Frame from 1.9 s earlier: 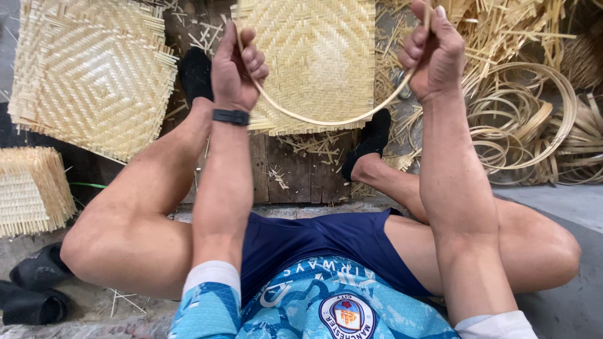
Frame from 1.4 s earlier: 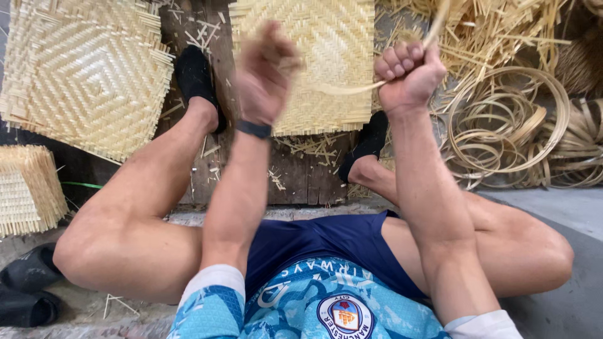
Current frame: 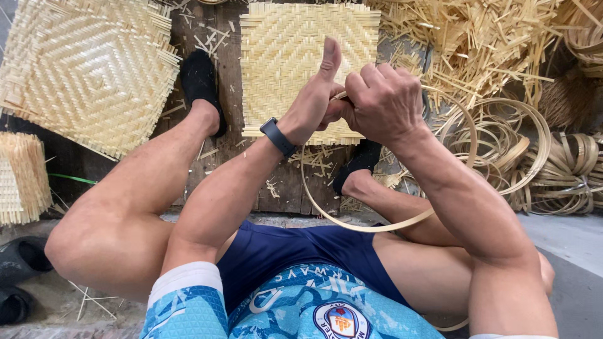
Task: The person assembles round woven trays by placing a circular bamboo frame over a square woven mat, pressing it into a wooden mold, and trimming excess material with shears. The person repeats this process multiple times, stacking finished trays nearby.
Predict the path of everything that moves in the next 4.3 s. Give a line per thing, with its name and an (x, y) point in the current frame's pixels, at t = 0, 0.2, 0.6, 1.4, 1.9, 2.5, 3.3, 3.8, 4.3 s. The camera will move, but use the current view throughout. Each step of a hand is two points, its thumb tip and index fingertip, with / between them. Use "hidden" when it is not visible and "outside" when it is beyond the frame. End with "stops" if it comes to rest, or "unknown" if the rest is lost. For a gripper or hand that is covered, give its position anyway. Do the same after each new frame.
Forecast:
bamboo hoop: (388, 155) (383, 168) (335, 43) (333, 32) (293, 45) (298, 43) (305, 51) (306, 45) (306, 1)
woven bamboo mat: (307, 72) (307, 72) (307, 72) (307, 72) (307, 72) (307, 72) (307, 72) (307, 72) (307, 43)
left hand: (322, 50)/(325, 107) (315, 43)/(320, 104) (230, 22)/(256, 39) (212, 39)/(236, 43) (243, 80)/(238, 77) (245, 81)/(241, 74) (248, 90)/(241, 84) (246, 79)/(240, 74) (293, 28)/(290, 29)
right hand: (321, 104)/(365, 96) (318, 103)/(361, 98) (461, 28)/(429, 32) (406, 48)/(391, 53) (353, 76)/(354, 61) (352, 75)/(352, 72) (353, 80)/(355, 77) (345, 84)/(353, 70) (278, 132)/(279, 102)

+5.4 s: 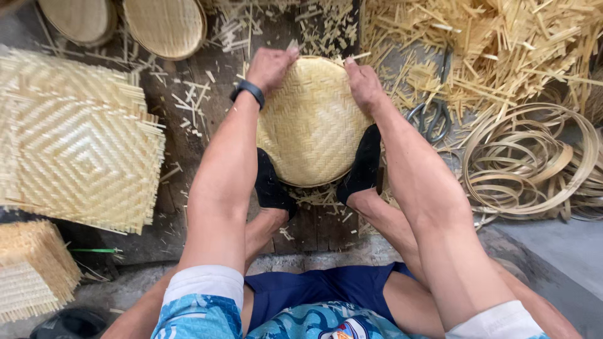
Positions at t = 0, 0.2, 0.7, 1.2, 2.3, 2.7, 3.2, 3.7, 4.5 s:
bamboo hoop: (313, 121) (311, 121) (304, 194) (304, 194) (332, 161) (366, 164) (335, 156) (324, 137) (322, 136)
woven bamboo mat: (313, 121) (311, 122) (304, 193) (304, 193) (332, 163) (366, 167) (335, 157) (326, 137) (322, 137)
round wooden mold: hidden hidden hidden hidden (303, 135) (323, 140) (302, 143) (300, 127) (301, 127)
large metal shears: (433, 108) (433, 108) (433, 108) (433, 108) (433, 108) (433, 108) (410, 114) (400, 145) (367, 111)
left hand: (296, 47)/(293, 57) (260, 66)/(255, 76) (235, 104)/(232, 104) (222, 101)/(230, 113) (291, 133)/(256, 122) (299, 148)/(292, 116) (334, 129)/(287, 105) (336, 134)/(312, 100) (328, 153)/(326, 108)
right hand: (350, 56)/(350, 84) (349, 59)/(354, 89) (379, 84)/(385, 88) (383, 127)/(390, 122) (330, 130)/(345, 100) (330, 142)/(334, 109) (399, 138)/(423, 127) (384, 166)/(395, 161) (378, 122)/(390, 121)

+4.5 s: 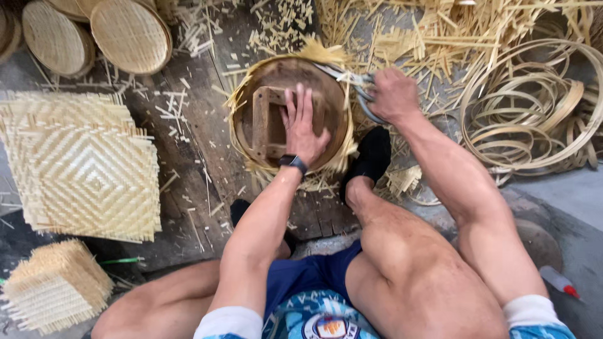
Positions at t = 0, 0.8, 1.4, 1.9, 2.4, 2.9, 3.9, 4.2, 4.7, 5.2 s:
bamboo hoop: (291, 114) (294, 118) (296, 119) (291, 120) (291, 118) (292, 123) (281, 118) (282, 117) (282, 118) (273, 119)
woven bamboo mat: (291, 115) (294, 120) (295, 121) (290, 120) (290, 118) (290, 123) (278, 118) (280, 116) (280, 117) (273, 117)
round wooden mold: (291, 114) (291, 119) (292, 120) (288, 123) (289, 121) (291, 126) (279, 124) (281, 122) (283, 123) (274, 123)
large metal shears: (356, 83) (377, 99) (360, 93) (353, 83) (362, 85) (352, 83) (333, 82) (346, 83) (344, 81) (348, 72)
left hand: (324, 133)/(308, 90) (320, 145)/(318, 100) (319, 150)/(314, 108) (327, 136)/(290, 106) (322, 153)/(301, 110) (310, 169)/(306, 123) (319, 131)/(281, 97) (317, 140)/(288, 98) (312, 154)/(303, 107) (308, 122)/(271, 110)
right hand: (370, 91)/(381, 87) (379, 121)/(401, 104) (374, 105)/(384, 100) (367, 92)/(378, 84) (374, 91)/(381, 79) (364, 83)/(378, 80) (351, 94)/(361, 82) (363, 86)/(372, 85) (358, 87)/(369, 80) (367, 90)/(379, 81)

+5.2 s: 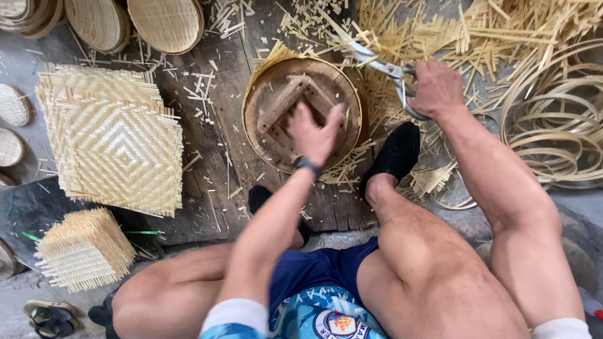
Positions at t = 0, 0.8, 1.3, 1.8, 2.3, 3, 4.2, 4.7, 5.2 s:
bamboo hoop: (302, 114) (306, 109) (307, 111) (308, 112) (310, 117) (312, 117) (314, 100) (314, 103) (319, 115)
round wooden mold: (302, 114) (306, 109) (307, 111) (308, 112) (310, 117) (312, 117) (314, 100) (314, 103) (319, 115)
large metal shears: (388, 69) (365, 66) (379, 74) (375, 71) (364, 69) (369, 61) (393, 62) (399, 61) (384, 70)
left hand: (338, 116)/(300, 99) (342, 144)/(323, 103) (326, 158)/(329, 114) (308, 165)/(328, 129) (300, 171)/(326, 136) (306, 164)/(323, 146) (351, 93)/(295, 76) (352, 109)/(309, 73) (323, 161)/(350, 117)
right hand: (405, 88)/(420, 80) (388, 71)/(401, 69) (391, 81)/(406, 78) (398, 83)/(406, 79) (388, 81)/(405, 77) (386, 75)/(400, 73) (403, 76)/(418, 74) (407, 80)/(426, 74) (395, 82)/(416, 80)

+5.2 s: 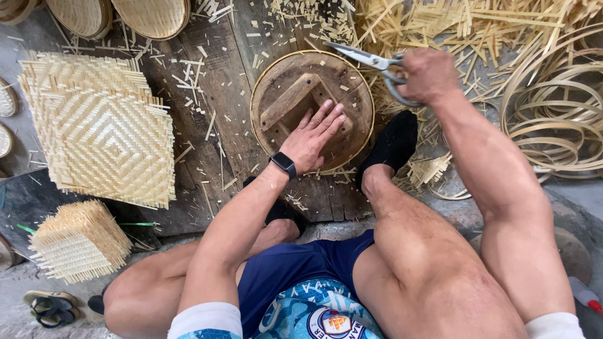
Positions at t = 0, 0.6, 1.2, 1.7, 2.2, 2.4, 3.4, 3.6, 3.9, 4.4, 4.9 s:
bamboo hoop: (313, 111) (315, 113) (313, 105) (314, 109) (318, 92) (317, 72) (306, 73) (326, 59) (311, 76) outside hidden
woven bamboo mat: hidden hidden hidden hidden hidden hidden (303, 68) (326, 55) (313, 76) outside hidden
round wooden mold: (313, 111) (313, 117) (311, 106) (318, 107) (324, 89) (324, 67) (329, 61) (339, 57) (353, 107) (368, 116) (314, 81)
large metal shears: (379, 63) (450, 63) stops
left hand: (318, 158)/(345, 114) (340, 57)/(339, 51) (275, 59)/(269, 62) (258, 97)/(254, 98) (267, 120)/(265, 124) (305, 136)/(301, 131) (289, 137)/(254, 117) (306, 122)/(288, 84) (280, 87)/(270, 52) outside (282, 109)/(290, 108)
right hand: (391, 76)/(412, 73) (371, 107)/(377, 101) (368, 105)/(374, 99) (370, 104)/(375, 99) (376, 95)/(380, 86) (374, 94)/(377, 93) (339, 63)/(326, 65) (346, 83)/(335, 84) (395, 108)/(370, 107) (417, 115)/(385, 116) (392, 83)/(362, 77)

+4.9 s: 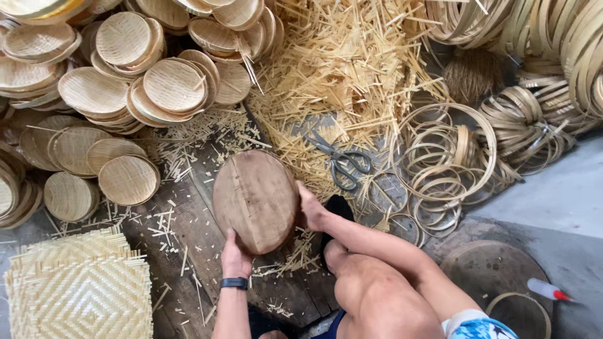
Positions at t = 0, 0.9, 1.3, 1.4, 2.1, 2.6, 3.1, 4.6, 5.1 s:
round wooden mold: (255, 202) (260, 188) (260, 188) (260, 188) (260, 188) (260, 188) hidden hidden hidden
woven bamboo mat: (83, 303) (46, 307) (243, 187) (246, 195) (243, 194) (257, 195) (244, 189) (244, 207) (244, 207)
bamboo hoop: hidden hidden hidden hidden hidden hidden hidden (376, 184) (210, 223)
left hand: (229, 226)/(238, 225) (71, 314)/(79, 319) (259, 252)/(263, 236) (276, 254)/(280, 236) (206, 227)/(200, 229) (259, 241)/(259, 241) (213, 226)/(205, 222) (198, 244)/(190, 218) (107, 262)/(127, 273)
right hand: (297, 181)/(279, 185) (302, 205)/(305, 206) (311, 171)/(300, 176) (312, 167)/(301, 175) (267, 218)/(256, 195) (266, 224)/(251, 202) (301, 199)/(299, 176) (467, 178)/(465, 205) (266, 166)/(260, 166)

